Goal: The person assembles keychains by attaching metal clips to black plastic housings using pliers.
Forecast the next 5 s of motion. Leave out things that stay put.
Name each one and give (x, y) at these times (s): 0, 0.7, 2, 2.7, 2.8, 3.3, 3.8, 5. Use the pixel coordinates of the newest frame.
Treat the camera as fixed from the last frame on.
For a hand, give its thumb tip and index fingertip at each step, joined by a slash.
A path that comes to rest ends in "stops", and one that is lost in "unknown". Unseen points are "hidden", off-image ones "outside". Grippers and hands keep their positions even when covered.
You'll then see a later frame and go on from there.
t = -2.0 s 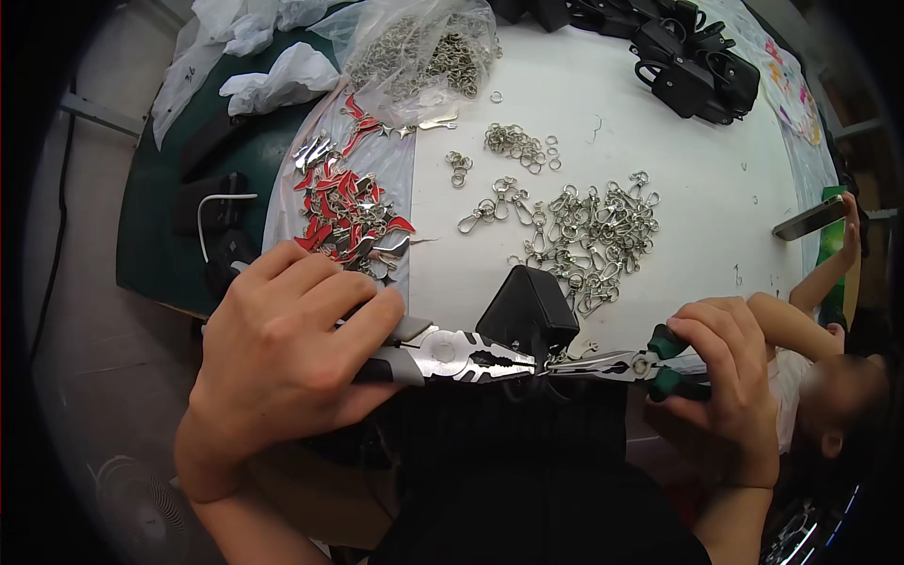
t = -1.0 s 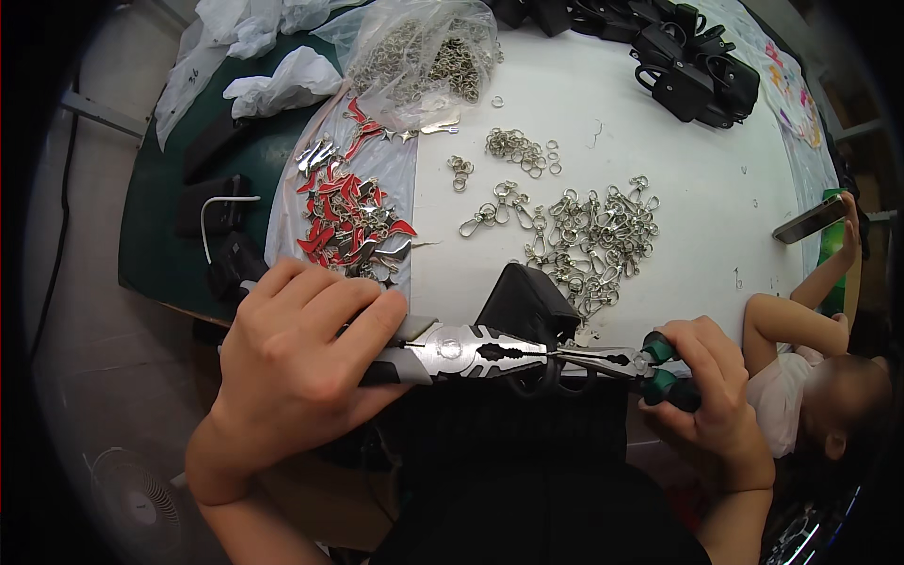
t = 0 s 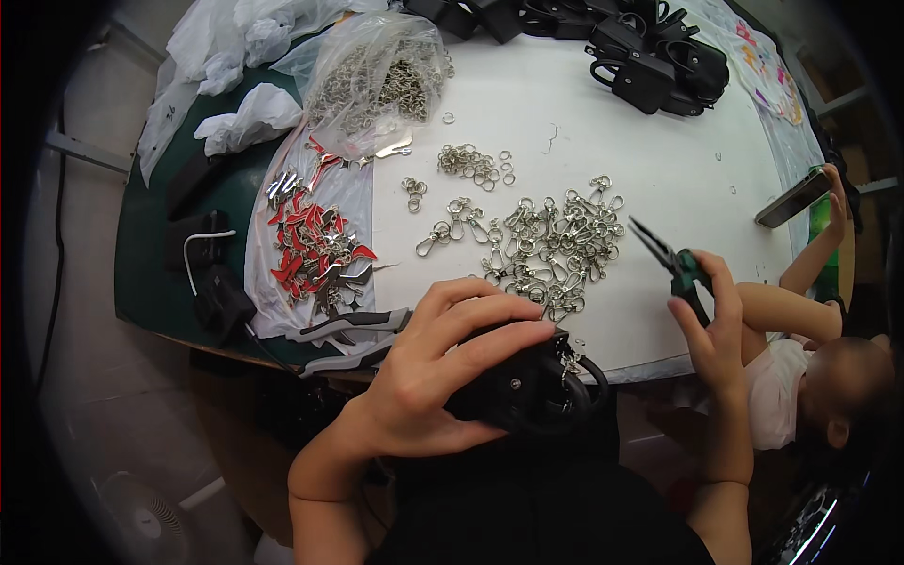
green-handled needle-nose pliers: (681, 268) (694, 238) stops
black mini handbag case: (516, 384) (495, 406) (274, 448) hidden hidden hidden hidden hidden
small silver jump ring: hidden hidden hidden hidden (518, 162) (569, 208) (558, 205) (556, 215)
left hand: (500, 412)/(546, 324) (484, 421)/(520, 349) (278, 498)/(254, 417) (485, 249)/(491, 204) (517, 236)/(518, 202) (534, 222)/(535, 204) (525, 218)/(525, 203) (532, 196)/(539, 202)
right hand: (668, 311)/(688, 257) (559, 404)/(552, 389) (559, 188)/(548, 175) (521, 163)/(521, 158) (528, 162)/(529, 161) (576, 213)/(578, 208) (571, 215)/(564, 205) (562, 230)/(563, 217)

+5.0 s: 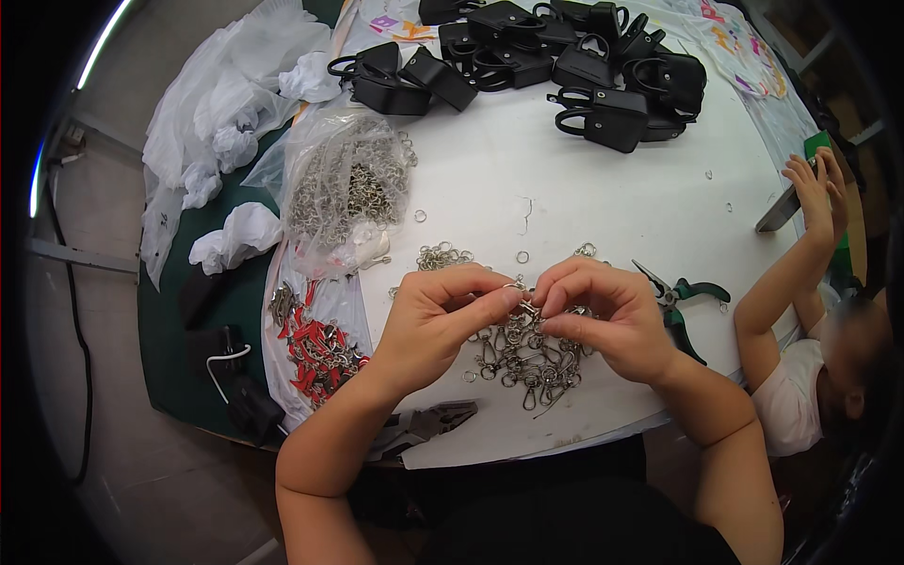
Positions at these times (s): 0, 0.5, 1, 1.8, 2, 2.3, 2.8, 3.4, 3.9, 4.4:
black mini handbag case: (613, 121) (613, 121) (613, 121) (613, 121) (613, 121) (613, 121) (613, 121) (613, 121) (564, 287) (508, 416)
silver swivel clasp: (523, 302) (531, 323) (527, 341) (531, 344) (539, 334) (524, 334) (526, 346) (647, 268) (633, 277) hidden
small silver jump ring: (537, 309) (544, 321) (541, 341) (544, 338) (558, 327) (544, 342) (540, 350) (651, 247) (638, 252) (560, 393)
left hand: (510, 295)/(520, 295) (517, 333)/(525, 327) (517, 349)/(517, 348) (514, 352)/(528, 342) (515, 349)/(528, 339) (512, 339)/(520, 335) (511, 352)/(526, 341) (569, 187)/(551, 154) (546, 237)/(542, 223) (518, 376)/(528, 347)
right hand: (544, 323)/(544, 311) (552, 320)/(543, 308) (552, 343)/(543, 328) (555, 334)/(547, 321) (570, 329)/(565, 314) (556, 345)/(546, 334) (551, 351)/(542, 340) (653, 261)/(659, 250) (646, 261)/(644, 246) (573, 398)/(572, 385)

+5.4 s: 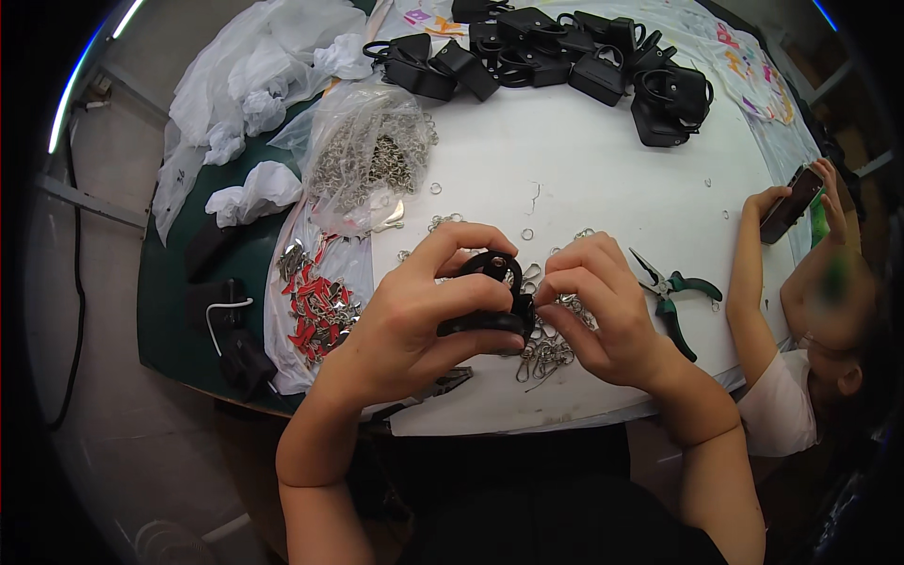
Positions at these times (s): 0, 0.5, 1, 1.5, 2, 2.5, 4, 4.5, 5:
grey-handled combination pliers: (435, 386) (412, 381) (408, 416) (427, 430) (413, 424) (408, 427) (408, 432) (405, 433) (413, 430)
green-handled needle-nose pliers: (668, 290) (668, 290) (668, 290) (668, 290) (672, 289) (633, 379) (593, 421) (591, 421) (605, 401)
black mini handbag case: (487, 299) (498, 335) (506, 383) (497, 400) (494, 408) (498, 413) (492, 424) (489, 419) (495, 425)
silver swivel clasp: hidden hidden hidden hidden (537, 408) (536, 415) (530, 416) (532, 411) (521, 421)
small silver jump ring: (534, 305) hidden hidden hidden (509, 416) (502, 420) (498, 432) (496, 434) (501, 424)
left hand: (515, 350)/(500, 311) (397, 414)/(376, 396) (380, 450)/(355, 439) (382, 465)/(364, 444) (381, 447)/(347, 429) (375, 444)/(360, 406) (365, 443)/(354, 397) (358, 431)/(338, 395) (371, 444)/(358, 404)
right hand: (544, 305)/(551, 297) (535, 352)/(542, 347) (525, 404)/(543, 396) (518, 424)/(532, 419) (660, 343)/(689, 268) (632, 409)/(644, 347) (588, 447)/(604, 384) (590, 453)/(601, 389) (610, 440)/(609, 361)

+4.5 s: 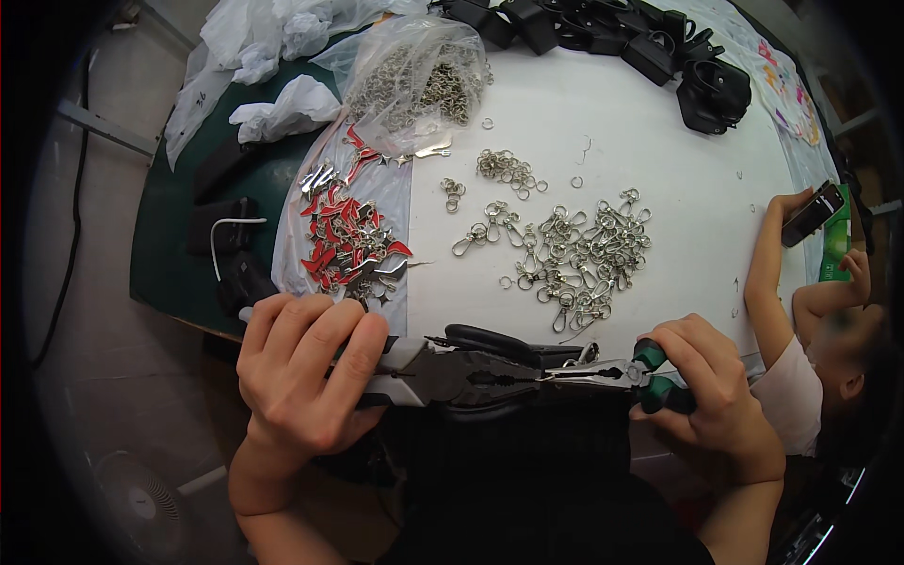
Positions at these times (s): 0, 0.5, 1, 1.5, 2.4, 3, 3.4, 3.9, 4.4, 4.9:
grey-handled combination pliers: (435, 374) (440, 373) (435, 391) (450, 375) (446, 326) stops
green-handled needle-nose pliers: (637, 374) (648, 356) (693, 281) (711, 242) stops
black mini handbag case: (530, 364) (539, 370) (547, 388) (540, 364) (514, 349) stops
silver swivel clasp: (585, 355) (566, 369) (559, 369) (554, 350) hidden hidden hidden hidden hidden hidden
small silver jump ring: (576, 182) (576, 182) (576, 182) (576, 182) (576, 182) (581, 190) (581, 204) (558, 232) (541, 255) (547, 262)
high-heel shoe metal charm: hidden hidden hidden hidden hidden hidden hidden (374, 199) (482, 207) (526, 223)
left hand: (378, 370)/(367, 317) (388, 388)/(385, 335) (397, 419)/(392, 367) (408, 395)/(405, 354) (435, 365)/(413, 357) (381, 246)/(370, 222) (386, 254)/(390, 232) (369, 207)/(371, 194) (462, 193)/(467, 182) (510, 221)/(522, 206)
right hand: (625, 414)/(648, 341) (643, 403)/(652, 316) (690, 310)/(700, 262) (621, 349)/(662, 236) (576, 334)/(585, 271) (587, 196)/(597, 192) (590, 209)/(592, 210) (571, 229)/(561, 221) (551, 262)/(541, 250) (554, 272)/(548, 262)

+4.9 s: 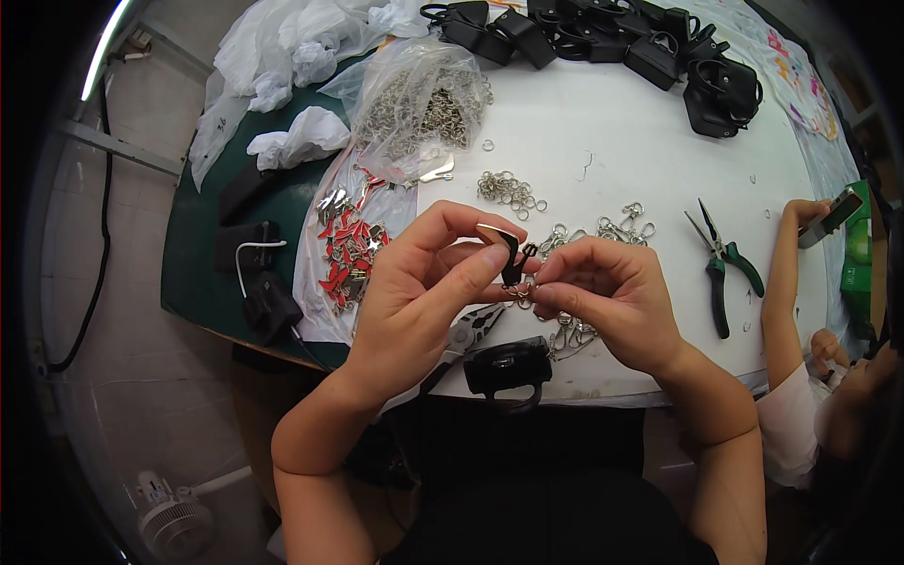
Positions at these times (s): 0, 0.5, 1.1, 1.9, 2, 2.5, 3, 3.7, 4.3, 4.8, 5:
black mini handbag case: (507, 367) (507, 367) (515, 369) (520, 399) (523, 399) (524, 395) (525, 399) (524, 373) (523, 368) (533, 360) (548, 352)
small silver jump ring: (533, 287) (557, 274) (545, 337) (531, 398) (539, 376) (535, 359) (534, 358) (538, 383) (549, 382) (556, 386) (559, 395)
high-heel shoe metal charm: (508, 251) (563, 286) (597, 292) (576, 382) hidden hidden hidden (569, 381) hidden hidden hidden
left hand: (491, 250)/(506, 234) (458, 310)/(459, 292) (534, 427)/(508, 401) (515, 357)/(520, 332) (513, 357)/(519, 333) (525, 372)/(513, 338) (526, 375)/(513, 351) (529, 386)/(529, 373) (522, 388)/(530, 380) (453, 386)/(422, 361) (432, 387)/(411, 372)
right hand: (542, 295)/(538, 285) (575, 282)/(564, 271) (660, 245)/(603, 264) (549, 399)/(548, 388) (552, 383)/(554, 368) (545, 367)/(544, 352) (538, 371)/(542, 352) (550, 389)/(553, 379) (555, 390)/(572, 389) (570, 389)/(576, 381) (573, 397)/(579, 385)

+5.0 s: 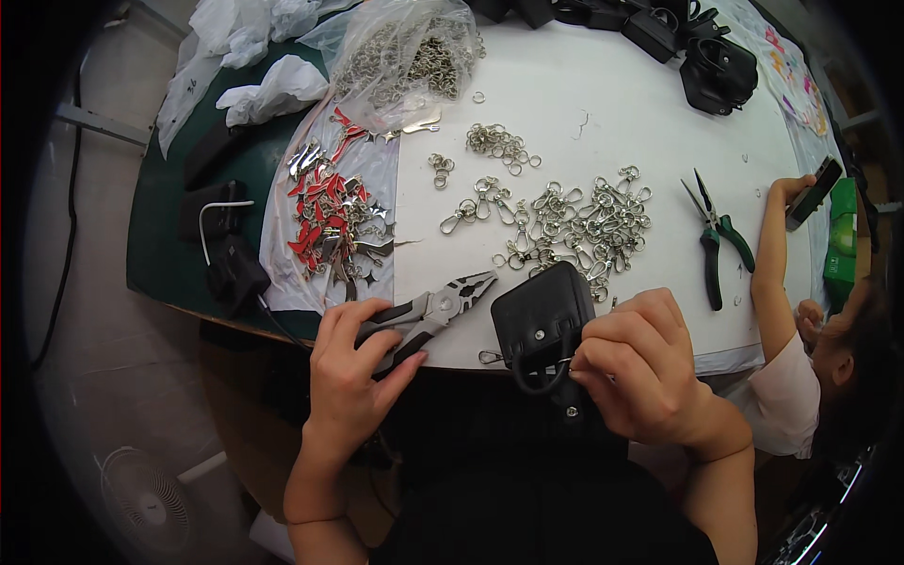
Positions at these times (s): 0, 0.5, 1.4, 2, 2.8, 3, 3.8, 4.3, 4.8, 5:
grey-handled combination pliers: (435, 309) (455, 381) (467, 386) (425, 368) (408, 377) (408, 375) (408, 319) (402, 307) stops
green-handled needle-nose pliers: (715, 226) (715, 226) (715, 226) (713, 258) (632, 391) (629, 390) (653, 377) (684, 282) (699, 241) (699, 241)
black mini handbag case: (544, 318) (541, 328) (555, 335) (532, 314) (504, 321) (503, 316) (530, 331) (503, 360) (494, 411) (492, 410)
silver swivel clasp: (490, 357) hidden hidden hidden hidden hidden hidden (537, 414) (515, 443) (525, 439)
small silver jump ring: (566, 363) (563, 379) (572, 389) (539, 382) (525, 389) (527, 388) (556, 391) (551, 379) (544, 364) (541, 357)
high-heel shoe metal charm: hidden (604, 315) (609, 322) (587, 327) (573, 334) (573, 333) (597, 336) hidden hidden hidden
left hand: (412, 359)/(389, 342) (396, 410)/(385, 374) (388, 415)/(383, 384) (359, 382)/(375, 321) (354, 383)/(348, 324) (351, 380)/(349, 316) (416, 343)/(376, 305) (512, 419)/(525, 295) (509, 501)/(511, 298) (502, 521)/(502, 307)
right hand: (573, 367)/(584, 352) (578, 380)/(585, 367) (585, 399)/(589, 378) (710, 289)/(713, 254) (621, 431)/(650, 341) (618, 439)/(640, 350) (636, 418)/(666, 328) (674, 328)/(686, 261) (576, 357)/(567, 306) (549, 376)/(532, 346)

